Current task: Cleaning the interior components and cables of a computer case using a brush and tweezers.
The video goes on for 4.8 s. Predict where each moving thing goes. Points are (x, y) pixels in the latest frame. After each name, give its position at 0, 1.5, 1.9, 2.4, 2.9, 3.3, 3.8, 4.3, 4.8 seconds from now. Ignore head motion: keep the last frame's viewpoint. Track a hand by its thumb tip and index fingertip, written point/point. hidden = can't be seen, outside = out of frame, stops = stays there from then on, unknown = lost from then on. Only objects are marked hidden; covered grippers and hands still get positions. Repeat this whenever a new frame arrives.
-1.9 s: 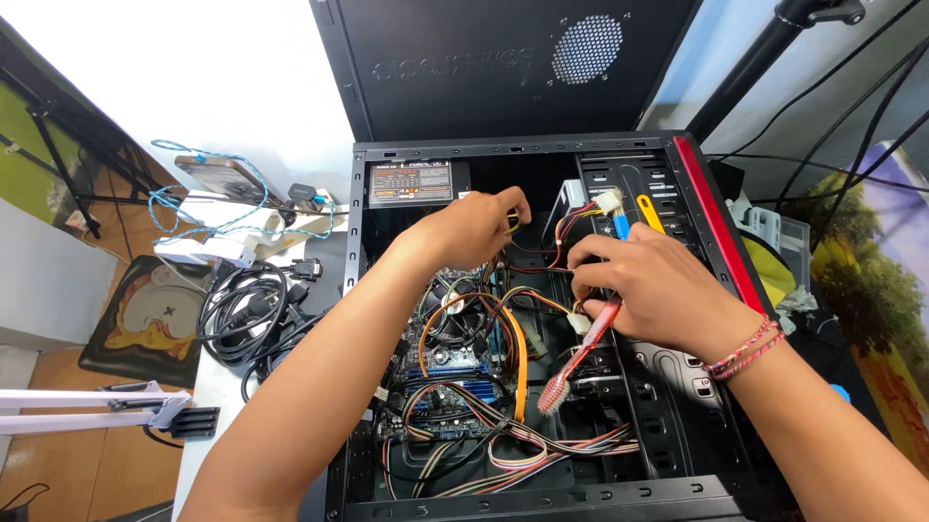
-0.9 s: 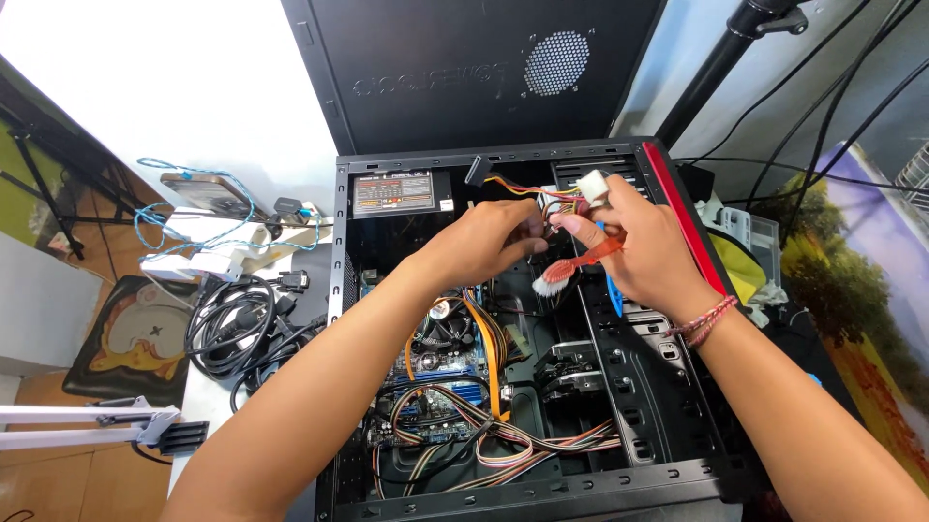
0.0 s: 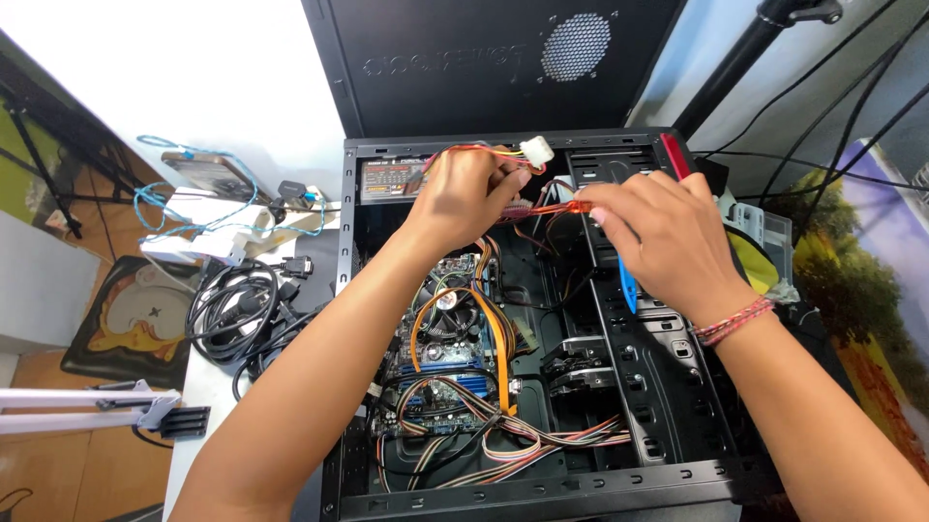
red toothbrush: (572, 207) (580, 210) (577, 229) (584, 211) (592, 197) (583, 211) stops
multicolored power cable bundle with white connectors: (505, 162) (519, 173) (514, 174) (515, 181) (499, 169) (516, 168) stops
left hand: (524, 175)/(517, 175) (525, 191)/(514, 192) (525, 192)/(513, 194) (530, 201)/(511, 210) (511, 165)/(531, 186) (516, 161)/(542, 185) (527, 162)/(558, 184) stops
right hand: (598, 215)/(584, 199) (595, 215)/(590, 200) (591, 233)/(587, 221) (607, 214)/(601, 205) (615, 202)/(610, 186) (605, 217)/(595, 204) stops

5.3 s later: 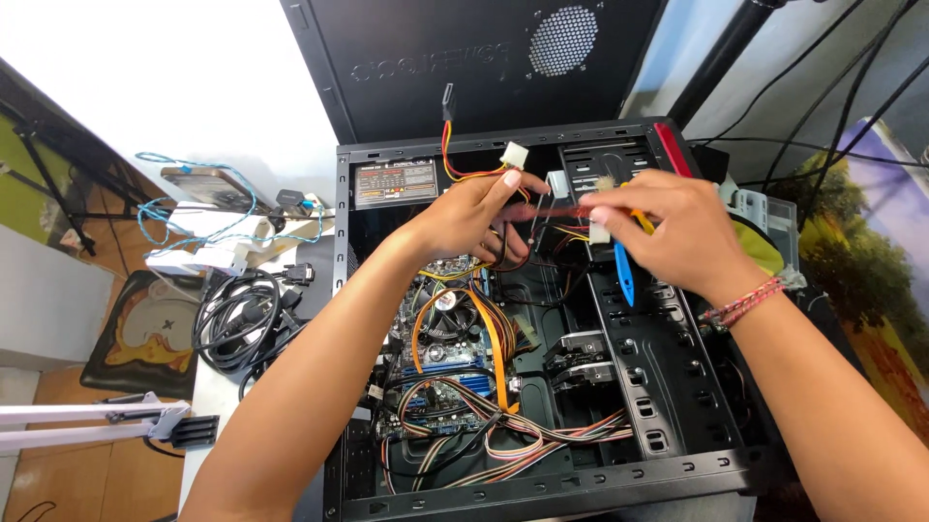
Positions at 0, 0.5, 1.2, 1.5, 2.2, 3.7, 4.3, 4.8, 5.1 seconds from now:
red toothbrush: (572, 212) (622, 152) (588, 213) (599, 197) (599, 209) (610, 202) (615, 191) stops
multicolored power cable bundle with white connectors: (502, 175) (530, 198) (565, 190) (540, 182) stops
left hand: (517, 171)/(542, 191) (537, 199)/(531, 253) (554, 240)/(558, 221) (544, 223)/(547, 205) (538, 224)/(548, 183) (541, 226)/(550, 188) (544, 208)/(557, 189) (548, 213)/(562, 174) (548, 217)/(561, 174)
right hand: (601, 216)/(588, 200) (620, 186)/(645, 163) (588, 227)/(589, 195) (619, 201)/(621, 193) (616, 213)/(621, 205) (624, 207)/(629, 204) (629, 197)/(637, 190) stops

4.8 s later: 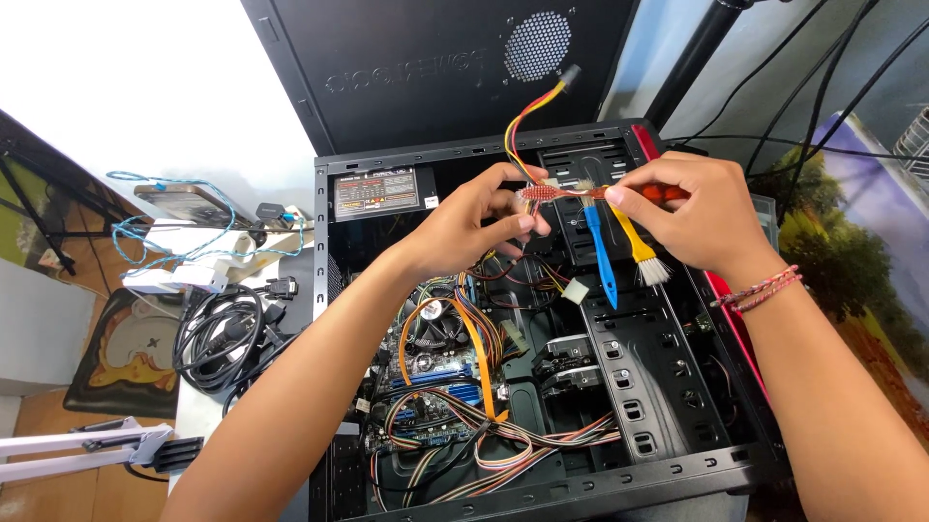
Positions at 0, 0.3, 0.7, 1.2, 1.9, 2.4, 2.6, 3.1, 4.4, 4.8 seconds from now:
red toothbrush: (598, 193) (598, 192) (605, 189) (611, 188) (603, 198) (593, 203) (594, 199) (600, 202) (611, 198) (599, 215)
left hand: (533, 216)/(545, 176) (533, 220)/(544, 176) (528, 212)/(541, 171) (529, 214)/(543, 174) (531, 216)/(546, 174) (534, 218)/(547, 177) (536, 220)/(550, 181) (535, 225)/(551, 180) (540, 219)/(544, 218) (534, 211)/(545, 217)
right hand: (612, 199)/(619, 190) (613, 199)/(619, 190) (619, 193)/(628, 187) (624, 190)/(630, 187) (618, 197)/(622, 193) (609, 205)/(610, 199) (609, 202)/(612, 197) (613, 202)/(619, 197) (616, 204)/(633, 194) (603, 223)/(622, 208)

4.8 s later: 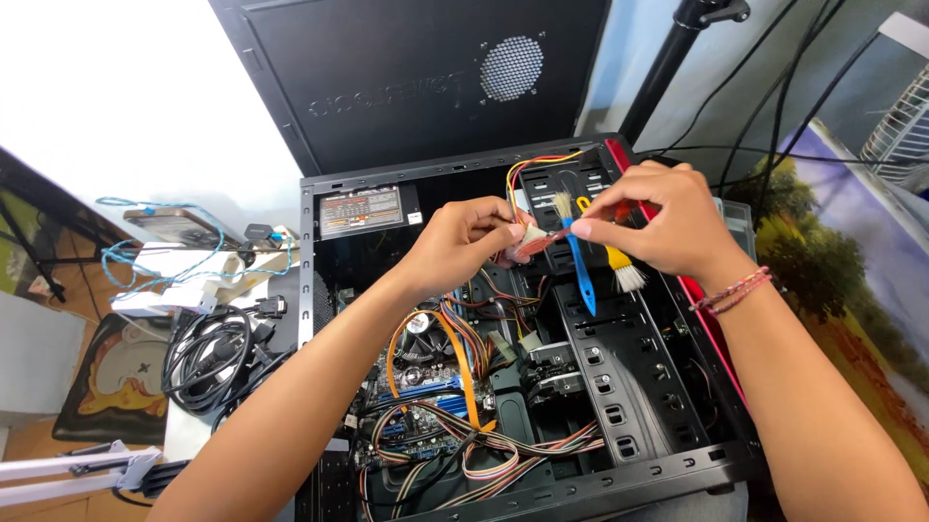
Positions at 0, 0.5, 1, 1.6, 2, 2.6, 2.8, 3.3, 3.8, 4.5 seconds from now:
right hand: (581, 235)/(598, 221) (584, 230)/(605, 212) (589, 226)/(609, 214) (586, 239)/(602, 220) (587, 228)/(610, 209) (590, 222)/(615, 210) (582, 236)/(606, 216) (579, 246)/(605, 227) (579, 246)/(604, 225) (592, 236)/(612, 214)

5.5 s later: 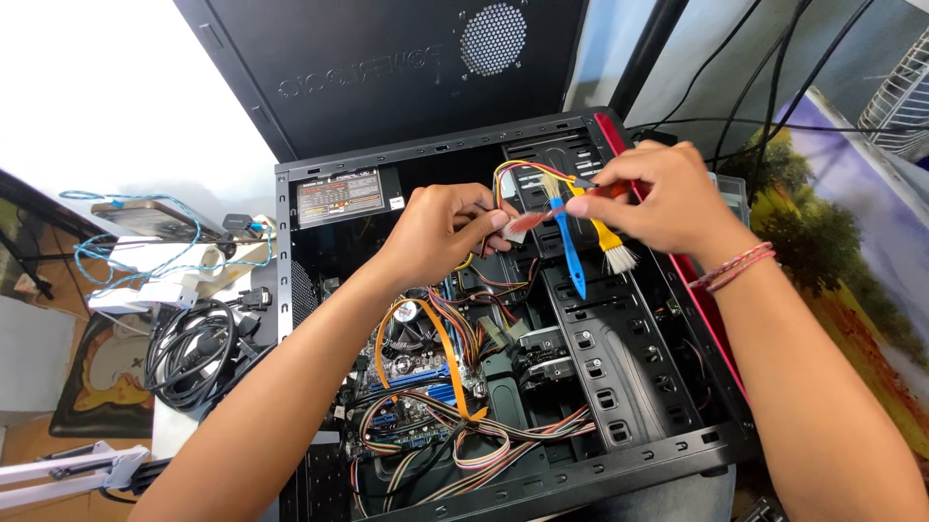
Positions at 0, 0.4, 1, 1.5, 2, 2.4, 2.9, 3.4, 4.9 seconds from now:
multicolored power cable bundle with white connectors: (501, 204) (495, 202) (499, 199) (490, 190) (488, 194) (487, 193) (486, 192) (485, 197) (489, 201)
left hand: (505, 215)/(504, 226) (502, 212)/(501, 221) (505, 208)/(503, 217) (499, 197)/(502, 202) (499, 204)/(499, 199) (499, 206)/(500, 198) (508, 216)/(488, 179) (511, 223)/(487, 175) (508, 222)/(515, 204)
right hand: (575, 213)/(600, 197) (575, 214)/(600, 194) (567, 222)/(583, 196) (574, 211)/(589, 191) (581, 204)/(603, 188) (569, 213)/(591, 198) (576, 194)/(595, 190) (575, 194)/(595, 195) (585, 206)/(601, 192)

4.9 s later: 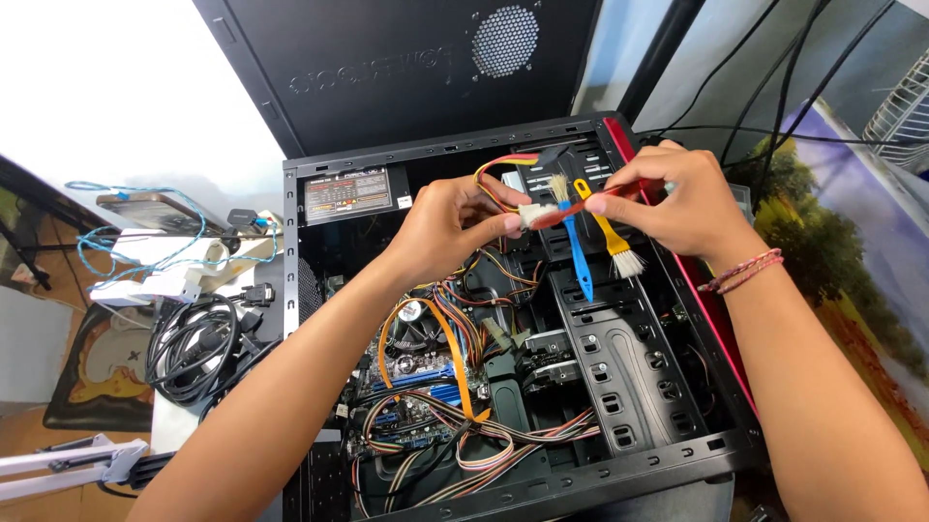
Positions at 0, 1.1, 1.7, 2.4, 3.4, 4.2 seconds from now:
left hand: (516, 223)/(523, 205) (516, 221)/(518, 210) (523, 229)/(522, 216) (519, 222)/(501, 213) (514, 212)/(493, 205) (513, 216)/(494, 202)
right hand: (593, 210)/(609, 196) (587, 218)/(605, 197) (578, 216)/(594, 188) (594, 199)/(617, 172) (580, 202)/(604, 181) (580, 218)/(600, 191)

